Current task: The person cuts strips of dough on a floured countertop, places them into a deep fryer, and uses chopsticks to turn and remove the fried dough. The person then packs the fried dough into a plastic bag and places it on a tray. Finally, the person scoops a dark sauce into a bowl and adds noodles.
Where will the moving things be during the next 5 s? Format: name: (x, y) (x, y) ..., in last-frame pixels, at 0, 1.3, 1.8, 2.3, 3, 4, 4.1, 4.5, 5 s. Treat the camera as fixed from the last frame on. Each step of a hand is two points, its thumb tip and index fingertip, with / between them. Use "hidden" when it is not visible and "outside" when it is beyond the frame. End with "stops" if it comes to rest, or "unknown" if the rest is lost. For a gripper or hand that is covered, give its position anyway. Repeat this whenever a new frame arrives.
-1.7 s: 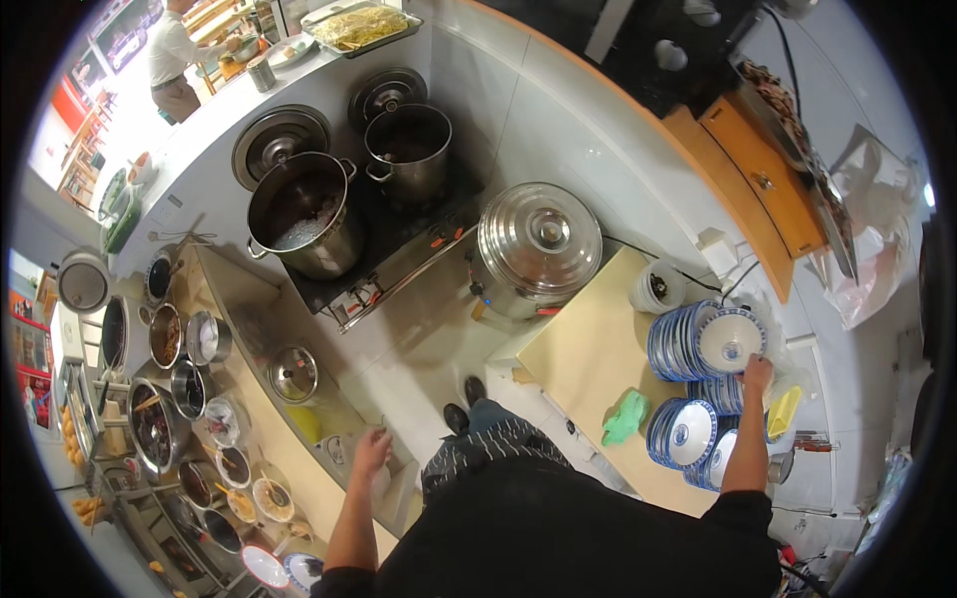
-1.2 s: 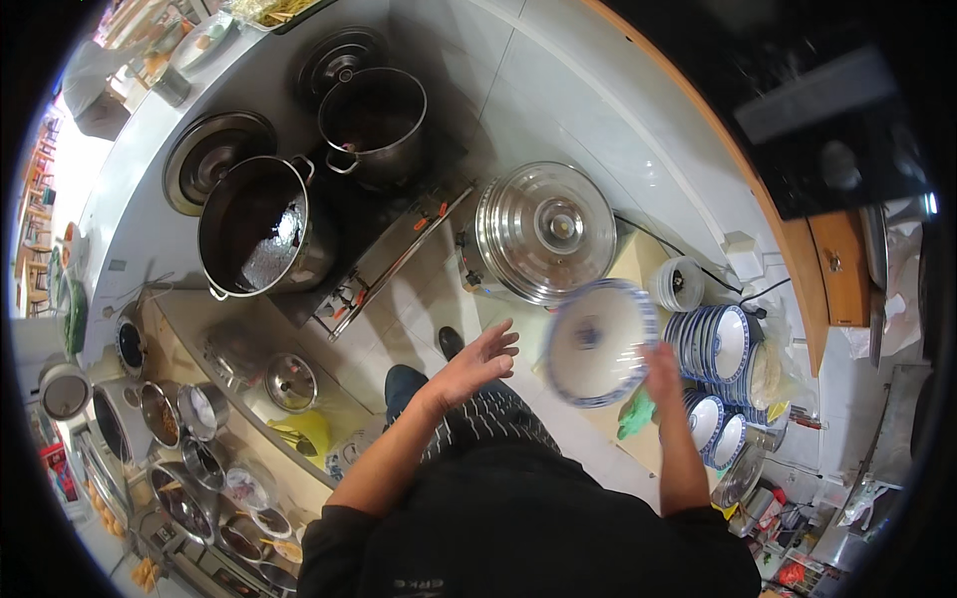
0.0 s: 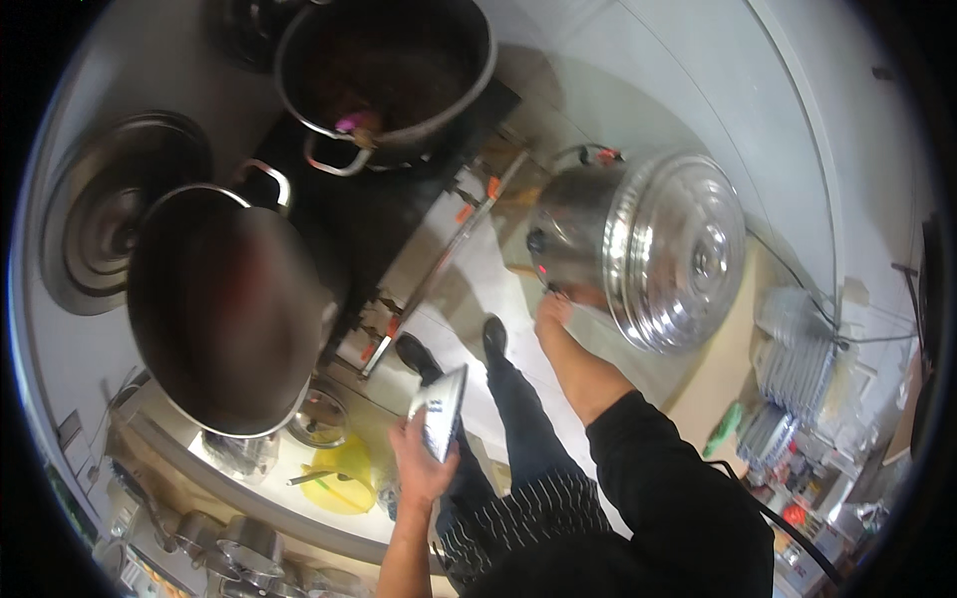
blue-rimmed white bowl: (441, 414) (520, 489) (686, 398) (728, 319) hidden hidden hidden hidden hidden
left hand: (453, 448)/(420, 410) (485, 538)/(477, 500) (637, 484)/(628, 457) (507, 557)/(507, 544) (458, 578)/(455, 572) outside stops
right hand: (548, 288)/(547, 290) (558, 453)/(551, 448) (697, 423)/(689, 422) (722, 342)/(712, 344) (363, 586)/(370, 578) outside outside outside outside

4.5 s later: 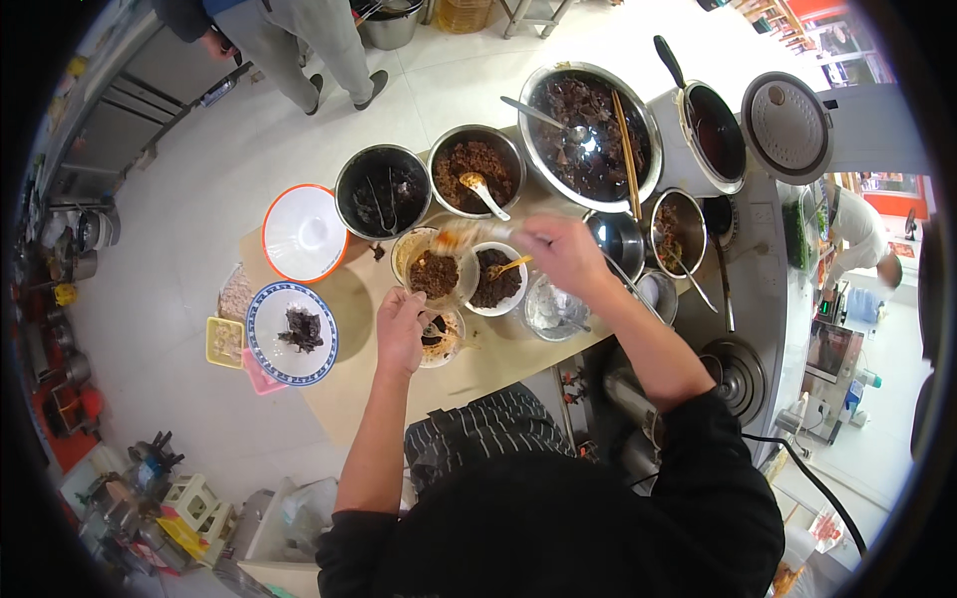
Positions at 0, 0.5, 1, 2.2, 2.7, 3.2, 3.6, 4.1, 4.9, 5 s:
clear plastic tub of meat sauce: (441, 275) (439, 277) (441, 255) (440, 229) (446, 220) (456, 218) (446, 227) (446, 231) (465, 226) (467, 225)
sauce-stained white spoon: (473, 235) (476, 164) stops
white serving spoon: (481, 191) (481, 191) (477, 179) (474, 194) (488, 187) (467, 222) (483, 161) (461, 190) (469, 229) (472, 229)
left hand: (421, 295)/(416, 299) (418, 300)/(413, 305) (425, 277)/(419, 283) (420, 255)/(417, 262) (421, 244)/(415, 255) (428, 248)/(426, 246) (421, 256)/(416, 257) (422, 257)/(417, 262) (433, 253)/(431, 255) (434, 252)/(432, 252)
right hand: (518, 233)/(519, 233) (501, 176)/(508, 179) (498, 193)/(500, 192) (493, 200)/(501, 209) (516, 208)/(521, 221) (503, 262)/(503, 256) (508, 199)/(511, 201) (474, 195)/(476, 200) (499, 273)/(500, 268) (503, 277)/(503, 269)

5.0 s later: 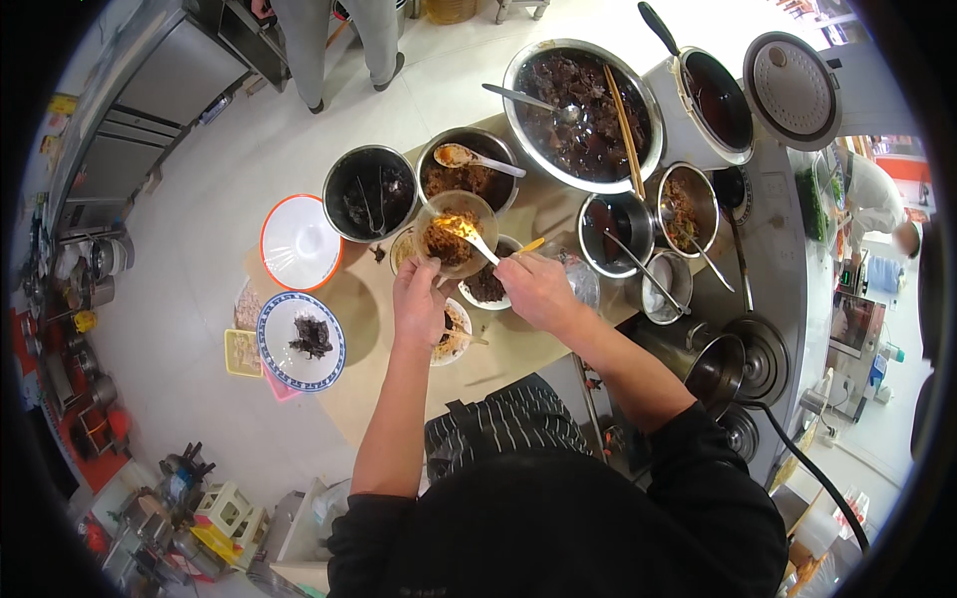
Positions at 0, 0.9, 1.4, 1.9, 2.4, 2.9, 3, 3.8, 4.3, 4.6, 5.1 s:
clear plastic tub of meat sauce: (456, 233) (449, 281) (708, 498) outside outside outside outside hidden hidden hidden hidden
white serving spoon: (467, 233) (492, 198) hidden hidden hidden hidden hidden hidden hidden hidden hidden
left hand: (432, 259)/(430, 259) (426, 314)/(417, 306) (709, 493)/(719, 472) outside outside (774, 589)/(770, 581) (773, 594)/(764, 582) outside outside outside (574, 568)/(569, 562)
right hand: (503, 279)/(502, 271) (545, 236)/(556, 240) (701, 516)/(691, 518) outside outside outside outside outside outside outside (467, 583)/(464, 577)

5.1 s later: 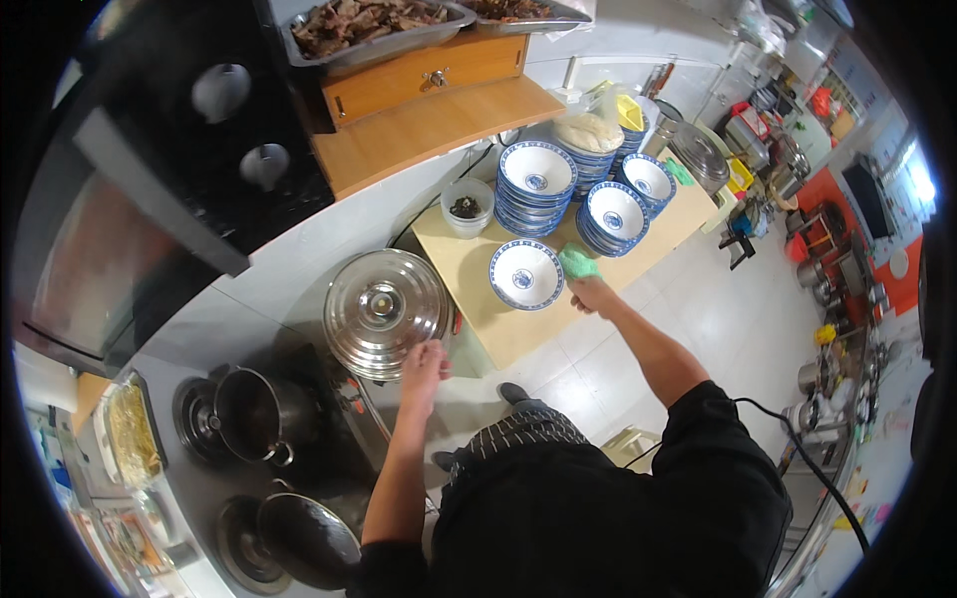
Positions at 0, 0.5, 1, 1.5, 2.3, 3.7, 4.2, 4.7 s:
blue-rimmed white bowl: (526, 274) (525, 277) (373, 419) outside outside stops
pair of wooden chopsticks: hidden hidden hidden (157, 453) (131, 445) (127, 412) (144, 400) (148, 391)
clear plastic wrap: (132, 432) (132, 432) (132, 432) (132, 432) (132, 432) (116, 439) (114, 450) (114, 450)
left hand: (435, 345)/(439, 343) (497, 278)/(505, 279) (359, 442)/(367, 419) outside outside (119, 472)/(119, 474) (164, 466)/(172, 469) (166, 475)/(172, 474)
right hand: (567, 284)/(569, 293) (558, 254)/(543, 258) (383, 336)/(382, 357) (160, 454)/(158, 443) (128, 453)/(131, 448) (125, 411)/(126, 411) (136, 394)/(139, 394) (140, 383)/(144, 383)

